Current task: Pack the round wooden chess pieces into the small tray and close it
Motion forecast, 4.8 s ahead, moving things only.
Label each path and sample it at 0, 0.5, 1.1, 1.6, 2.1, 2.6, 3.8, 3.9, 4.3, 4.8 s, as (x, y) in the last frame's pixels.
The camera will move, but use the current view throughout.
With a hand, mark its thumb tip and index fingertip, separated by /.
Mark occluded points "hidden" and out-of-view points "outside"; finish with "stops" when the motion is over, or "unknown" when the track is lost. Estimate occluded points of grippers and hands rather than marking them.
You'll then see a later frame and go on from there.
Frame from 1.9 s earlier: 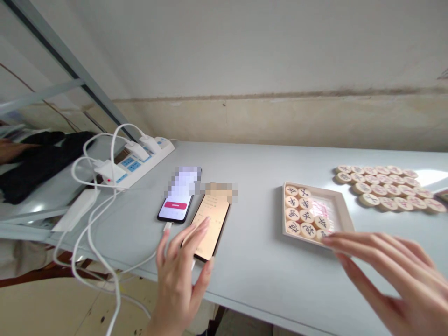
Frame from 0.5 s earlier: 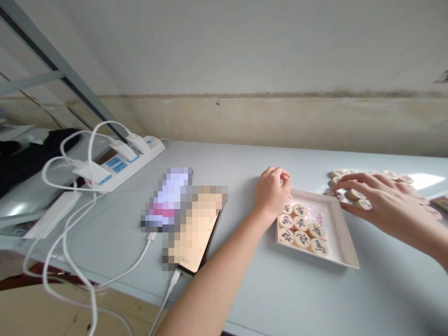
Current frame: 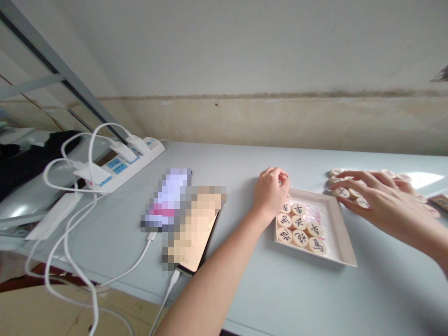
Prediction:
small square tray: (313, 227) (313, 225) (313, 224) (313, 226) (304, 214) (298, 209) (299, 208) (301, 211) stops
round wooden chess piece: (314, 230) (314, 230) (318, 218) (344, 203) (339, 214) (352, 203) stops
round wooden chess piece: (317, 245) (317, 245) (317, 245) (317, 245) (317, 245) (317, 245) (313, 227) (312, 221) (325, 210) (361, 226)
left hand: (284, 177)/(290, 179) (284, 177)/(290, 180) (284, 177)/(289, 180) (303, 188)/(289, 190) (283, 182)/(280, 184) (280, 178)/(278, 179) (284, 179)/(279, 170) (275, 224)/(279, 201) (161, 313)/(165, 292) outside/(189, 309)
right hand: (339, 195)/(333, 188) (330, 208)/(320, 198) (321, 222)/(311, 213) (347, 206)/(342, 198) (342, 212)/(334, 207) (361, 206)/(345, 202) (314, 230)/(297, 220) (312, 226)/(301, 216) (327, 217)/(316, 204) (367, 238)/(356, 217)

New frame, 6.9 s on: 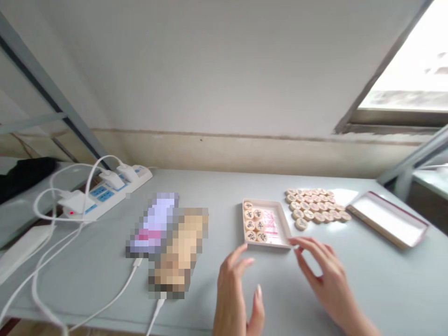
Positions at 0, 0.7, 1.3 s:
left hand: (252, 291)/(248, 264) (244, 185)/(243, 184) (252, 183)/(240, 180)
right hand: (298, 250)/(290, 241) (270, 268)/(268, 264) (269, 276)/(268, 268)

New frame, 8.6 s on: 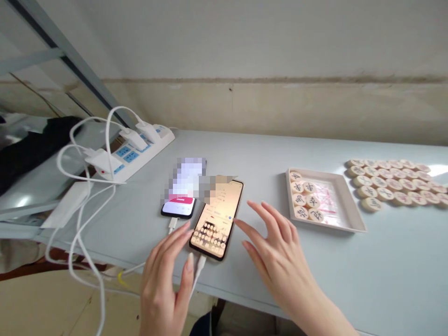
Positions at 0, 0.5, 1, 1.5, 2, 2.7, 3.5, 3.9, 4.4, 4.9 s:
round wooden chess piece: (310, 188) (310, 188) (310, 188) (310, 188) (311, 187) (367, 191) (389, 201) stops
left hand: (188, 261)/(190, 233) (185, 271)/(185, 244) (187, 272)/(187, 247) (186, 272)/(188, 248) (296, 263)/(306, 234) (292, 163)/(299, 159) (294, 163)/(305, 162) (301, 163)/(314, 160) (214, 281)/(221, 263) (206, 288)/(209, 273)
right hand: (247, 240)/(235, 223) (240, 236)/(227, 221) (218, 236)/(211, 220) (256, 233)/(242, 217) (328, 193)/(317, 182) (369, 197)/(366, 189) (412, 218)/(407, 217) (369, 223)/(359, 219) (354, 224)/(348, 218) (346, 230)/(338, 224)

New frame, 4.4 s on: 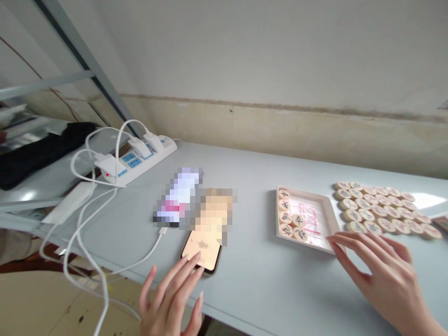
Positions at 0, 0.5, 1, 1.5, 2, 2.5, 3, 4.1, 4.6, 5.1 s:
smartphone with amber screen: (209, 231) (209, 231) (209, 231) (209, 231) (209, 231) (206, 221) (201, 213) stops
left hand: (195, 292)/(203, 272) (186, 297)/(191, 282) (176, 292)/(177, 275) (178, 289)/(179, 271) (206, 280)/(168, 250) (198, 259)/(167, 234) (225, 254)/(206, 232) (276, 178)/(284, 179) (276, 180)/(287, 183) (278, 180)/(286, 182)
right hand: (335, 246)/(330, 239) (325, 252)/(318, 245) (259, 243)/(226, 230) (252, 241)/(222, 229) (253, 241)/(225, 226) (308, 207)/(286, 200) (300, 202)/(285, 192) unknown

